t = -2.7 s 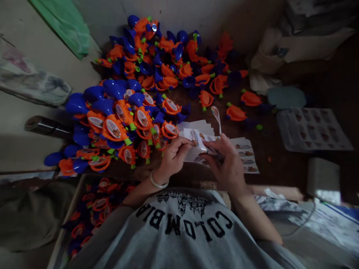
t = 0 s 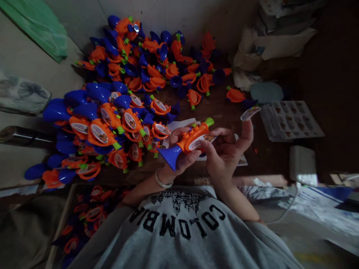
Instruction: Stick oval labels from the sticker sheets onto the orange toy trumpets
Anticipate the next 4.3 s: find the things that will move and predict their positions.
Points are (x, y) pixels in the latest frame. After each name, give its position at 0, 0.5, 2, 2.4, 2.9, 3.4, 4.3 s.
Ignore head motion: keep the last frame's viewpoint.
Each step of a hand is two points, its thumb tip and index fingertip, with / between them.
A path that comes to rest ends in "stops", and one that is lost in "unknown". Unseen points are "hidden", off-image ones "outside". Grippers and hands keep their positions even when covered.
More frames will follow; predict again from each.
orange toy trumpet with blue bell: (191, 139) (192, 140) (206, 129) (190, 140) (193, 140) (193, 141) (191, 144)
oval printed label: (250, 114) (250, 109) (264, 108) (200, 134) (195, 147) (194, 146) (191, 148)
oval printed label: (200, 141) (200, 142) (205, 133) hidden hidden hidden hidden
left hand: (201, 153)/(196, 130) (199, 152)/(190, 127) (193, 146)/(195, 131) (193, 151)/(188, 129) (191, 160)/(188, 130) (191, 156)/(189, 131) (188, 157)/(184, 134)
right hand: (202, 142)/(247, 118) (202, 142)/(247, 119) (215, 132)/(259, 113) (195, 168)/(206, 150) (204, 142)/(211, 141) (202, 142)/(208, 142) (202, 136)/(220, 114)

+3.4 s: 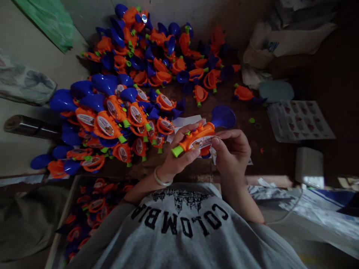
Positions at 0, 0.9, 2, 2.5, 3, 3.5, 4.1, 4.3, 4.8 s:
orange toy trumpet with blue bell: (201, 137) (198, 140) (155, 119) stops
white sheet of oval stickers: hidden (201, 128) (195, 136) (203, 131) (186, 131) (190, 126) (184, 127) (197, 125) (190, 125)
oval printed label: hidden hidden hidden (195, 149) (196, 144) (190, 167) (216, 125) (206, 146) (225, 118)
oval printed label: hidden hidden hidden (193, 140) (194, 144) (195, 147) (196, 149) (197, 147) (201, 144)
left hand: (201, 152)/(198, 126) (197, 152)/(194, 129) (189, 141)/(189, 135) (187, 137)/(175, 121) (187, 136)/(188, 131) (184, 129)/(182, 125) (185, 132)/(184, 126) (190, 128)/(190, 127) (192, 127)/(190, 124)
right hand: (211, 138)/(218, 138) (211, 132)/(232, 109) (200, 142)/(205, 125) (218, 130)/(229, 119) (200, 143)/(202, 137) (202, 162)/(199, 160) (202, 144)/(221, 132) (202, 154)/(199, 155) (205, 142)/(223, 127)

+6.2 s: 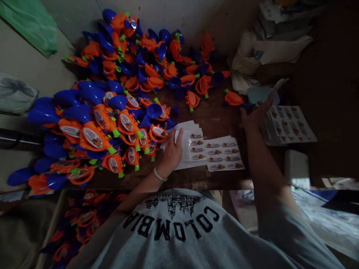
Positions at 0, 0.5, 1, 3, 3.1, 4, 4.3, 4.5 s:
orange toy trumpet with blue bell: (235, 99) (224, 118) (186, 144) (187, 146) (186, 146) (204, 138) (191, 145) (188, 148)
white sheet of oval stickers: (189, 147) (190, 162) stops
oval printed label: (279, 84) (305, 81) hidden (257, 127) (254, 121) (264, 122) (217, 139) (192, 148)
oval printed label: (241, 119) (280, 74) hidden (192, 151) (190, 151) (203, 142) hidden hidden
left hand: (182, 143)/(183, 132) (201, 156)/(200, 139) (190, 147)/(189, 137) (187, 156)/(181, 141) (187, 157)/(180, 142) (190, 155)/(191, 138) (200, 175)/(188, 139) (191, 163)/(188, 142)
right hand: (239, 107)/(264, 94) (236, 123)/(262, 102) unknown

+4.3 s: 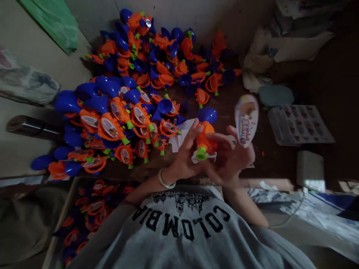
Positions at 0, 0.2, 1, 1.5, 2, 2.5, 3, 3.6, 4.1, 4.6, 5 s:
orange toy trumpet with blue bell: (205, 136) (201, 139) (204, 138) (202, 137) (204, 139) (97, 91) (112, 102) (115, 105) stops
white sheet of oval stickers: (205, 151) (205, 151) (205, 151) (205, 151) (205, 151) (205, 151) (205, 151) (197, 149) (207, 154) stops
oval printed label: (234, 127) (208, 136) (206, 143) (204, 142) (208, 142) hidden hidden (115, 105) stops
oval printed label: hidden hidden hidden hidden hidden hidden hidden (205, 137) (210, 143) (213, 148) (215, 155)
left hand: (212, 165)/(202, 130) (203, 154)/(201, 133) (202, 154)/(199, 132) (202, 151)/(198, 135) (199, 151)/(197, 136) (135, 112)/(117, 89) (143, 110)/(136, 97) (199, 135)/(203, 127) (209, 142)/(212, 135) (209, 145)/(213, 137) (206, 143)/(210, 135)

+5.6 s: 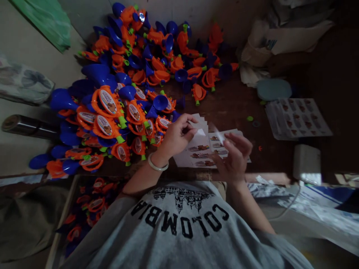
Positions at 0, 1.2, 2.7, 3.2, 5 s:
orange toy trumpet with blue bell: (194, 72) (194, 72) (222, 101) (188, 132) hidden
white sheet of oval stickers: (194, 149) (191, 146) (178, 164) stops
oval printed label: (218, 135) (248, 124) (288, 88) (278, 100) (246, 101)
oval printed label: hidden hidden (262, 91) (219, 129) (195, 138)
left hand: (196, 130)/(197, 124) (200, 129)/(204, 127) (202, 140)/(201, 129) (189, 141)/(189, 122) unknown
right hand: (211, 154)/(216, 147) (220, 140)/(237, 127) (243, 106)/(279, 93) (224, 129)/(275, 110) (202, 134)/(245, 112)

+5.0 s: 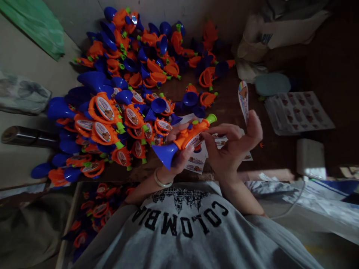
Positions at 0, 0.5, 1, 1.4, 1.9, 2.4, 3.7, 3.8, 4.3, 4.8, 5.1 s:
orange toy trumpet with blue bell: hidden (195, 132) (194, 139) (192, 136) (192, 139) (192, 137) (143, 162) (151, 164) stops
white sheet of oval stickers: (191, 158) (191, 158) (191, 158) (191, 158) (191, 158) (191, 158) (180, 184) (208, 161) (199, 140) (195, 157) (195, 153)
oval printed label: (243, 101) (237, 96) (216, 124) (201, 143) (196, 145) (194, 144) hidden hidden hidden hidden hidden
right hand: (201, 136)/(243, 112) (208, 129)/(245, 101) unknown

